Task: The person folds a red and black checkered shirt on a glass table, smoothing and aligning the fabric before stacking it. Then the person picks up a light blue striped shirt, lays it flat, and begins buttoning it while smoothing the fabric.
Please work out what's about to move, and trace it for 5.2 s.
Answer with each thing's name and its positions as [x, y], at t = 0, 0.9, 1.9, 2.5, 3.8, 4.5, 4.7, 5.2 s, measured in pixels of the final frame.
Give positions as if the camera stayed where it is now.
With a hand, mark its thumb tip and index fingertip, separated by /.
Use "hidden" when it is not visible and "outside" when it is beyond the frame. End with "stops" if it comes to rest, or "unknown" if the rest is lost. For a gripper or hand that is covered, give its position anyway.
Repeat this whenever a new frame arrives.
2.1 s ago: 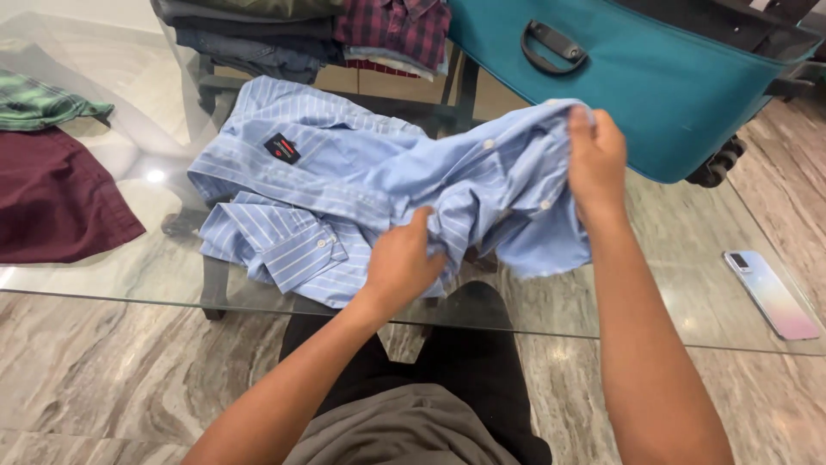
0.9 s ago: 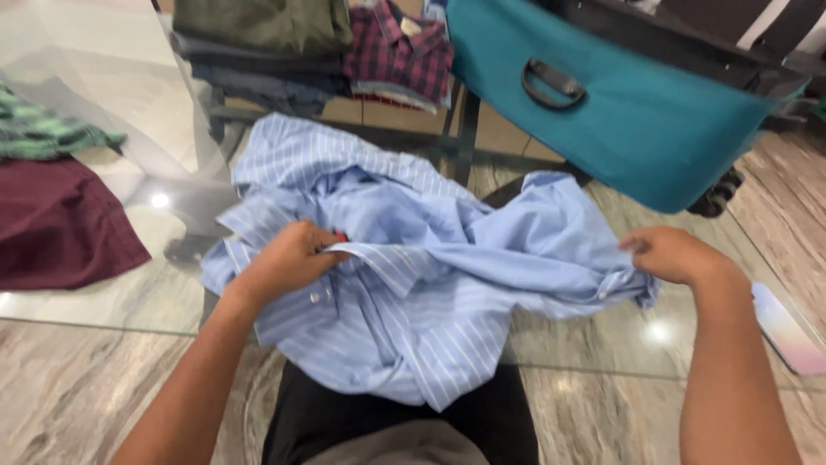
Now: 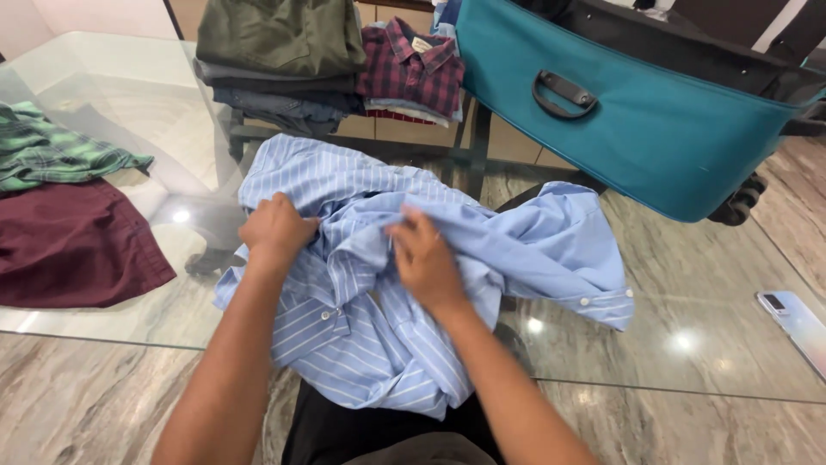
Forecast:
light blue striped shirt: [407, 265] [431, 276] [430, 269] [428, 267] [428, 260] [421, 259] [425, 262] [399, 255]
left hand: [319, 218]/[281, 203] [431, 329]/[449, 322] [486, 173]/[486, 150] [438, 305]/[417, 265] [377, 292]/[398, 259] [424, 311]/[395, 247] [430, 316]/[406, 251] [328, 206]/[335, 185]
right hand: [401, 244]/[392, 225] [489, 244]/[477, 240] [449, 240]/[461, 234] [450, 238]/[457, 233] [392, 324]/[399, 289] [425, 275]/[417, 246] [464, 270]/[460, 245] [512, 366]/[510, 340]

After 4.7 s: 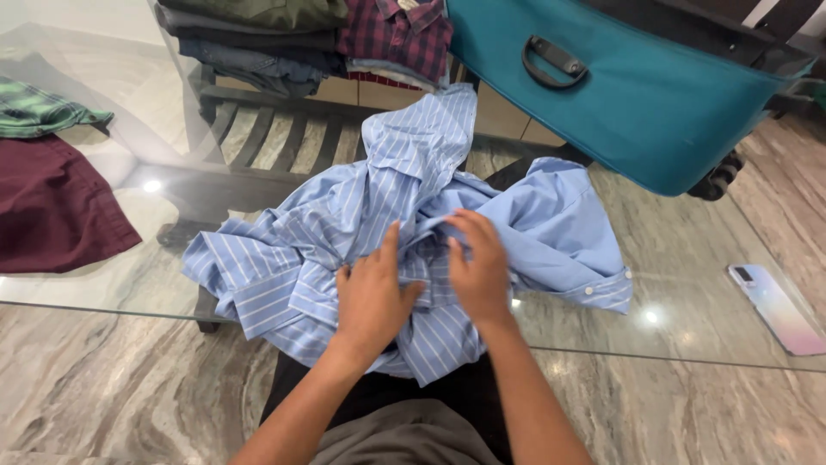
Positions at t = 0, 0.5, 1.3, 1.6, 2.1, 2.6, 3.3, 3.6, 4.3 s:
light blue striped shirt: [413, 232] [386, 226] [378, 180] [428, 211] [469, 238] [447, 228] [453, 215] stops
left hand: [418, 287]/[393, 222] [312, 175]/[319, 153] [187, 34]/[199, 30] [416, 93]/[441, 86] [325, 234]/[332, 231] [395, 240]/[396, 204] [348, 205]/[361, 180] [331, 191]/[350, 185] [347, 239]/[342, 224]
right hand: [452, 241]/[449, 216] [497, 335]/[496, 311] [604, 295]/[586, 295] [690, 191]/[682, 174] [676, 252]/[670, 245] [455, 271]/[442, 254] [410, 270]/[396, 253] [391, 284]/[380, 275] [388, 243]/[376, 235]

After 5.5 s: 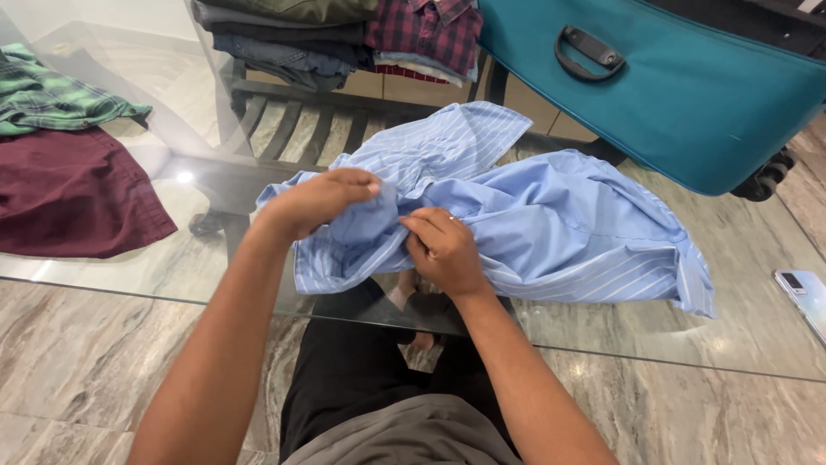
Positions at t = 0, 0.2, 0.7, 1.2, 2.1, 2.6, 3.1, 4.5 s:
left hand: [374, 187]/[382, 192] [395, 209]/[391, 214] [376, 216]/[379, 228] [380, 225]/[384, 235] [376, 229]/[383, 234] [383, 242]/[384, 237] [391, 247]/[381, 238] [390, 238]/[378, 228]
right hand: [411, 231]/[402, 220] [410, 231]/[403, 222] [400, 235]/[394, 227] [391, 245]/[386, 241] [393, 249]/[390, 244] [391, 246]/[395, 238] [393, 243]/[400, 241] [394, 243]/[398, 232]

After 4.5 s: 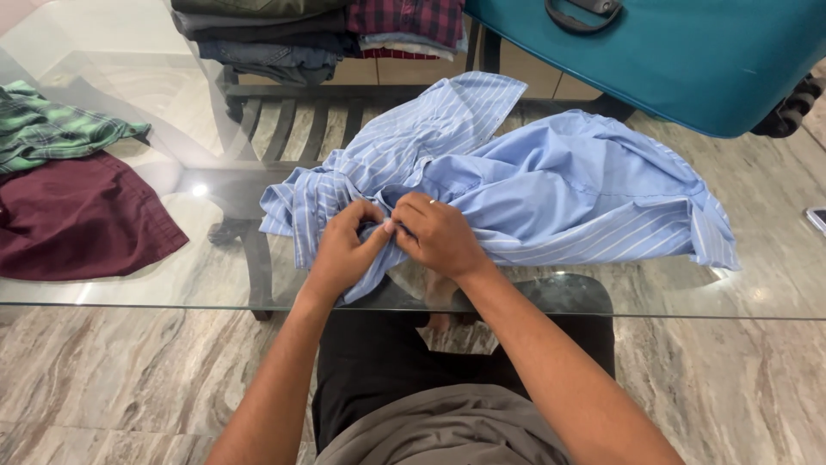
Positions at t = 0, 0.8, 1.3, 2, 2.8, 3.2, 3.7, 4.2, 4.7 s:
light blue striped shirt: [480, 194] [475, 192] [457, 202] [445, 192] [444, 190] [445, 189] [448, 187] [448, 185] [424, 189]
left hand: [392, 227]/[379, 219] [350, 224]/[342, 230] [386, 193]/[370, 169] [362, 209]/[363, 205] [377, 214]/[378, 219] [382, 223]/[381, 220] [385, 228]/[384, 214] [377, 220]/[380, 212] [300, 202]/[309, 197]
right hand: [396, 232]/[399, 220] [463, 260]/[460, 247] [422, 290]/[422, 277] [405, 226]/[394, 217] [391, 233]/[385, 229] [387, 228]/[393, 230] [392, 231]/[393, 209] [388, 225]/[387, 209] [404, 207]/[395, 193]

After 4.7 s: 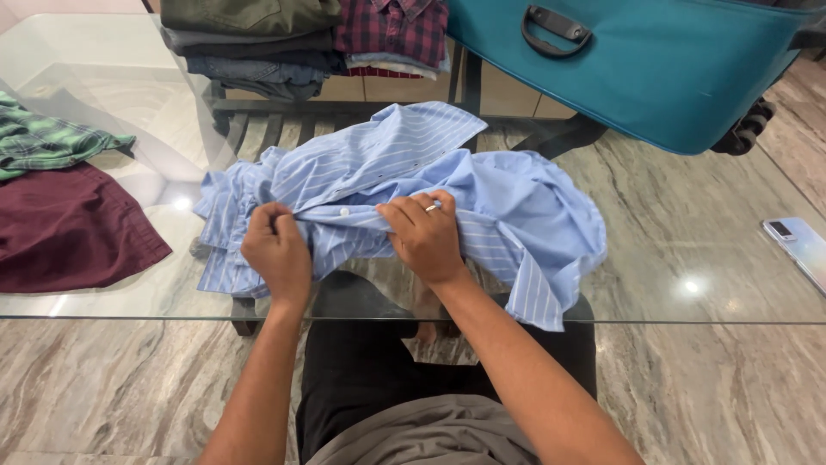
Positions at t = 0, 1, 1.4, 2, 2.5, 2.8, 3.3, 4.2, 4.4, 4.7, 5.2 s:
left hand: [283, 217]/[293, 211] [346, 205]/[343, 198] [351, 201]/[351, 204] [359, 219]/[362, 223] [364, 227]/[361, 228] [370, 226]/[365, 224] [371, 225]/[374, 215] [374, 226]/[373, 211] [375, 225]/[378, 213] [377, 226]/[378, 218] [375, 229]/[372, 212]
right hand: [386, 222]/[378, 208] [375, 241]/[367, 235] [375, 237]/[368, 233] [376, 237]/[369, 226] [377, 234]/[367, 225] [383, 242]/[374, 224] [383, 233]/[374, 203] [380, 230]/[395, 225] stops

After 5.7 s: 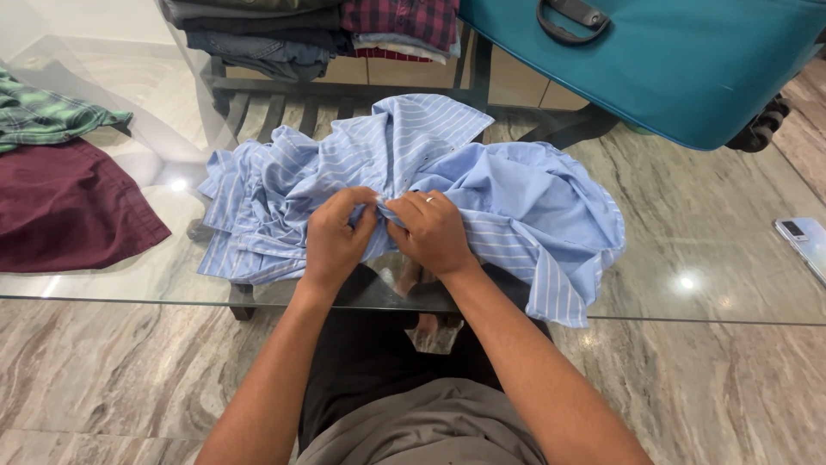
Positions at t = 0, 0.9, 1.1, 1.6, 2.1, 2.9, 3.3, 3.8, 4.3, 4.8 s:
light blue striped shirt: [413, 194] [366, 195] stops
left hand: [371, 207]/[370, 197] [327, 175]/[320, 166] [349, 193]/[349, 161] [333, 181]/[330, 176] [333, 183]/[330, 180] [319, 182]/[319, 180] [332, 186]/[331, 186] [346, 195]/[346, 194] [367, 213]/[367, 208] [366, 214]/[368, 214]
right hand: [388, 220]/[389, 204] [378, 227]/[373, 221] [379, 233]/[381, 231] [383, 221]/[382, 214] [370, 235]/[380, 220] [375, 236]/[368, 231] [374, 239]/[360, 230] [371, 235]/[373, 226] [372, 230]/[369, 218] [373, 231]/[369, 220]

